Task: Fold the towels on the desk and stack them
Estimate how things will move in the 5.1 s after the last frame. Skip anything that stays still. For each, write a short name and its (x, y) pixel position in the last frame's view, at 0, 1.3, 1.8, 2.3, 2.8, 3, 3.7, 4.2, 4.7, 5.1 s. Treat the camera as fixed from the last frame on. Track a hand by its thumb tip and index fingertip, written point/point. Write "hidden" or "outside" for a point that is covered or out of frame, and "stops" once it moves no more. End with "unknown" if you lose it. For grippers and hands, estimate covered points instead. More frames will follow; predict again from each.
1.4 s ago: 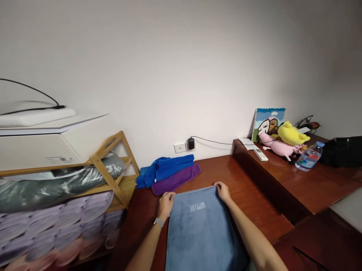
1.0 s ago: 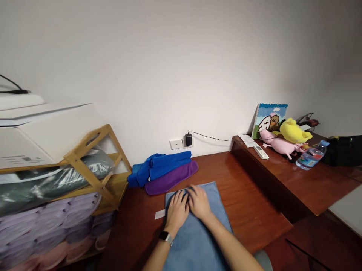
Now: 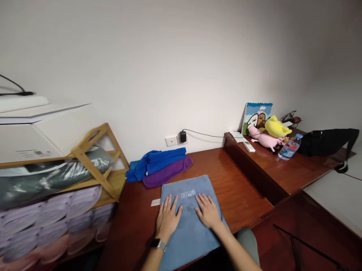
light blue towel with white lettering: (191, 222) (191, 222) (191, 222) (191, 222) (191, 222) (191, 222) (191, 222) (191, 222) (191, 222) (190, 207)
left hand: (180, 207)/(176, 196) (173, 234)/(174, 218) (182, 234)/(183, 217) (187, 219)/(188, 205) (175, 219)/(174, 207) (182, 206)/(181, 196) (179, 192)/(179, 183) (178, 189)/(177, 181) (173, 185)/(175, 181) (172, 183)/(173, 183)
right hand: (197, 206)/(196, 195) (208, 219)/(208, 206) (200, 223)/(200, 209) (195, 215)/(195, 202) (206, 203)/(206, 193) (187, 203)/(188, 193) (186, 190)/(187, 182) (195, 181)/(196, 173) (199, 177)/(196, 174) (199, 176)/(197, 176)

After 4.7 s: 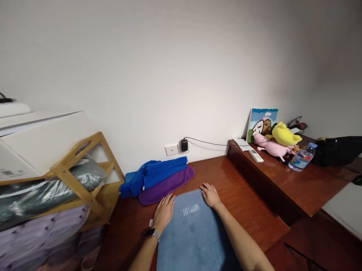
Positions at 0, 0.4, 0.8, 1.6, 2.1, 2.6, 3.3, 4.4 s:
light blue towel with white lettering: (192, 234) (194, 228) (194, 224) (192, 221) (195, 226) (195, 231) stops
left hand: (174, 201)/(176, 196) (173, 198)/(174, 198) (173, 196)/(174, 197) (174, 190)/(175, 192) (171, 201)/(176, 201) (187, 204)/(188, 194) (185, 205)/(188, 195) (173, 209)/(175, 197)
right hand: (202, 191)/(200, 186) (202, 189)/(201, 189) (203, 188)/(201, 186) (201, 184)/(201, 187) (202, 186)/(202, 188) (195, 198)/(191, 192) (196, 204)/(193, 193) (206, 199)/(206, 188)

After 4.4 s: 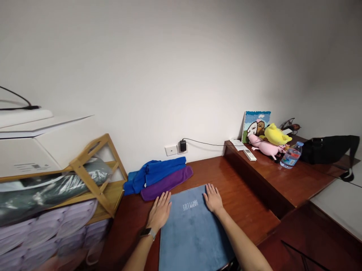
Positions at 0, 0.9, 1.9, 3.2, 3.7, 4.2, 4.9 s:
light blue towel with white lettering: (194, 230) (194, 230) (194, 230) (196, 230) (194, 227) (204, 225) (284, 184)
left hand: (173, 204)/(175, 194) (179, 231)/(177, 217) (192, 249)/(193, 231) (164, 219)/(164, 212) (170, 205)/(168, 210) (180, 194)/(176, 194) (244, 174)/(247, 170)
right hand: (203, 195)/(204, 186) (198, 223)/(198, 210) (199, 242)/(198, 226) (222, 200)/(219, 199) (207, 192)/(209, 194) (226, 188)/(227, 181) (306, 170)/(306, 166)

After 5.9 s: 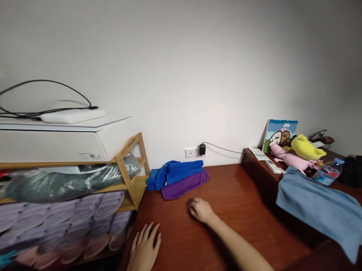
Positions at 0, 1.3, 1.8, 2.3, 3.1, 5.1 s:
purple towel: (186, 184) (185, 249) (192, 249) (197, 229) (199, 228) (200, 242)

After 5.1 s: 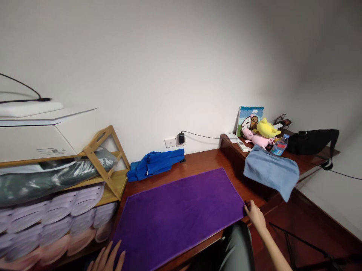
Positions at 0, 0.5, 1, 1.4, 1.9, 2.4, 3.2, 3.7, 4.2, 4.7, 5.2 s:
purple towel: (181, 215) (182, 207) stops
right hand: (245, 205)/(246, 204) (222, 201)/(221, 193) (179, 189)/(179, 182) (223, 179)/(224, 173) (182, 191)/(182, 183) (206, 181)/(206, 174) (227, 194)/(228, 187) (188, 220)/(188, 207) (200, 203)/(201, 193) (212, 196)/(214, 188) (180, 188)/(181, 180)

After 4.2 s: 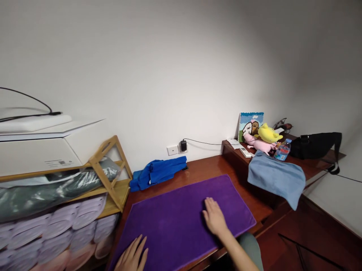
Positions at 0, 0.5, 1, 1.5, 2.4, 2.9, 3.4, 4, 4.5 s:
right hand: (205, 212)/(205, 201) (217, 204)/(218, 195) (184, 196)/(184, 188) (222, 182)/(225, 176) (218, 181)/(220, 175) (224, 180)/(226, 175) (194, 193)/(195, 183) (232, 192)/(234, 186) (197, 218)/(198, 206)

